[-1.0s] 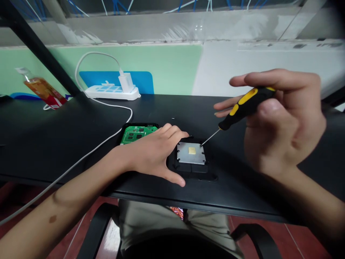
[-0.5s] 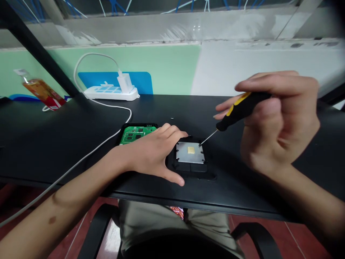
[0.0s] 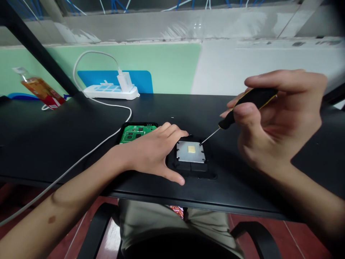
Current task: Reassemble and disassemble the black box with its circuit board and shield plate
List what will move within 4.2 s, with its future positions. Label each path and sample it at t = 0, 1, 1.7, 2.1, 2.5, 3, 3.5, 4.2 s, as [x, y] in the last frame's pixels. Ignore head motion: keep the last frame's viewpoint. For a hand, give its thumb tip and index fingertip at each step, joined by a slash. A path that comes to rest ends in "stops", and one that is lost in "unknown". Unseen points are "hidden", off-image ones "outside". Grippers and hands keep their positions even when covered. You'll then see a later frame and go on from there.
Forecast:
black and yellow screwdriver: [242, 106] [240, 103] [249, 98] [248, 94] [247, 94] [248, 95] [248, 96] [257, 109]
left hand: [183, 187]/[190, 138] [183, 187]/[190, 139] [181, 184]/[190, 139] [179, 183]/[188, 138] [181, 185]/[188, 139] [200, 169]/[202, 129] [201, 160]/[200, 129] [181, 182]/[185, 139]

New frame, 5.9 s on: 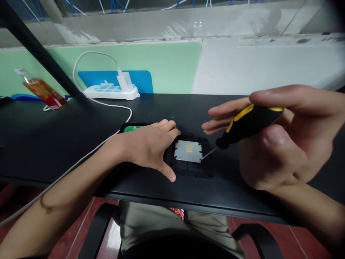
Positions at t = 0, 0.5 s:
right hand: [262, 135]/[264, 82] [262, 123]/[259, 92]

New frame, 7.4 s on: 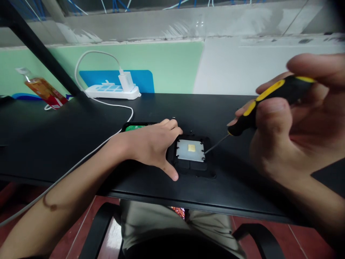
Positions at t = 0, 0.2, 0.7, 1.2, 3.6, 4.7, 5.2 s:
black and yellow screwdriver: [258, 103] [260, 102] [253, 107] [250, 108] hidden [247, 98] [244, 112]
left hand: [175, 180]/[180, 141] [175, 181]/[179, 143] [175, 183]/[178, 143] [175, 183]/[179, 141] [175, 183]/[179, 142] [190, 156]/[185, 133] [174, 189]/[185, 142]

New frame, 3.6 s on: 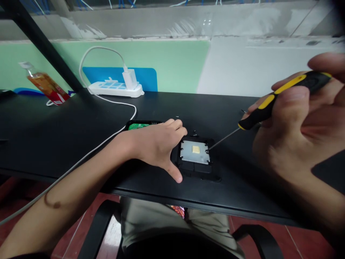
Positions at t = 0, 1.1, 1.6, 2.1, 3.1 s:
black and yellow screwdriver: hidden [256, 100] [255, 114] stops
black box cover with silver shield plate: [196, 156] [197, 161] [196, 161] [213, 164] [213, 164]
left hand: [178, 183]/[183, 142] [193, 156]/[188, 133] [176, 189]/[189, 143] [201, 196]/[198, 147] [200, 196]/[200, 145]

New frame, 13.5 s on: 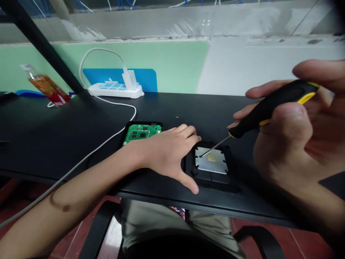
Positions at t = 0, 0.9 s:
black and yellow screwdriver: [261, 112] [261, 100]
left hand: [195, 195]/[201, 141] [207, 139]/[191, 131]
right hand: [271, 119]/[301, 71] [277, 93]/[289, 66]

